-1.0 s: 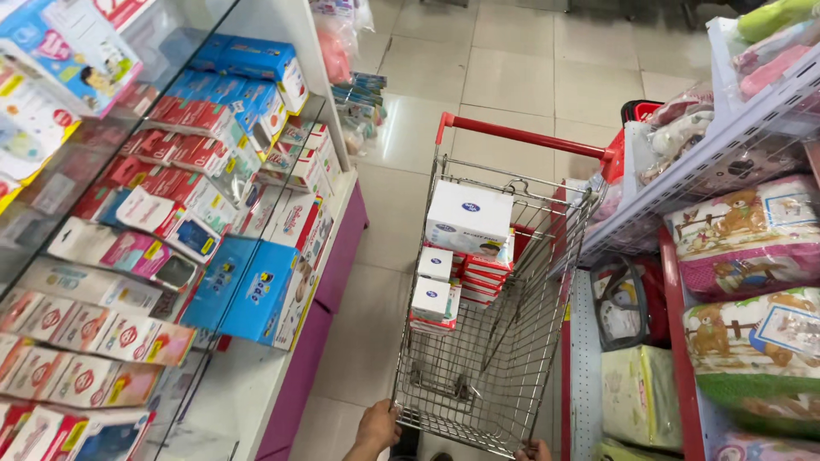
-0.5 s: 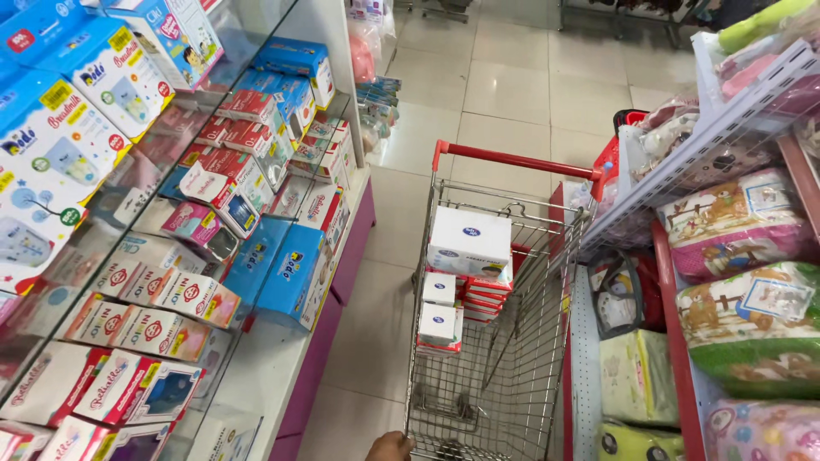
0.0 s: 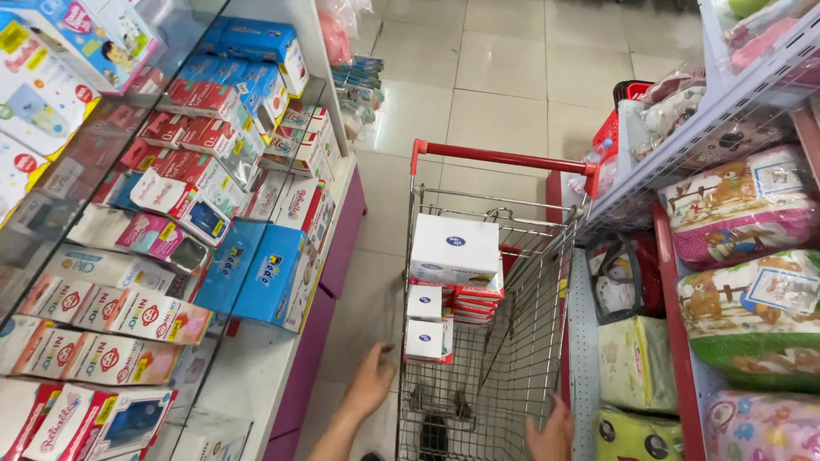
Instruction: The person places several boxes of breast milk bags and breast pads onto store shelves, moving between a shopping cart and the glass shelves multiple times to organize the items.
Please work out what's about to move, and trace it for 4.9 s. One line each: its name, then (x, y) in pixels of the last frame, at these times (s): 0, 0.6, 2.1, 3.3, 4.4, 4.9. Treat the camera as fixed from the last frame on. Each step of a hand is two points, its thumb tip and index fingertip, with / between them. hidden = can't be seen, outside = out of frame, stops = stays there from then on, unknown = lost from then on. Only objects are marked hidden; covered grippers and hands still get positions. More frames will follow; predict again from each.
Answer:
left hand: (394, 364)/(394, 345) (440, 266)/(421, 247) unknown
right hand: (530, 420)/(554, 396) (480, 263)/(493, 251) outside unknown

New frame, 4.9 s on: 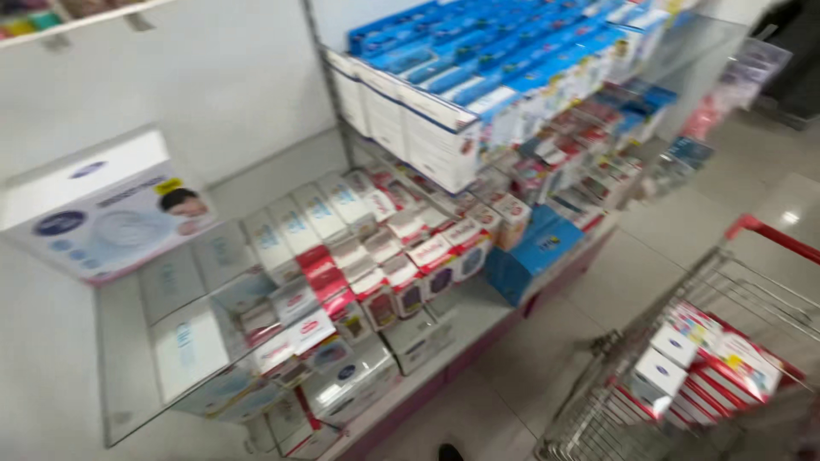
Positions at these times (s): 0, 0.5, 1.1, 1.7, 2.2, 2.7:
small white box with blue logo: (656, 380) (656, 380) (656, 380) (666, 378) (663, 376) (688, 384)
left hand: (401, 458)/(417, 450) outside/(600, 460) (652, 404)/(650, 370) (664, 395)/(657, 359) (663, 398)/(657, 360) (675, 404)/(663, 357)

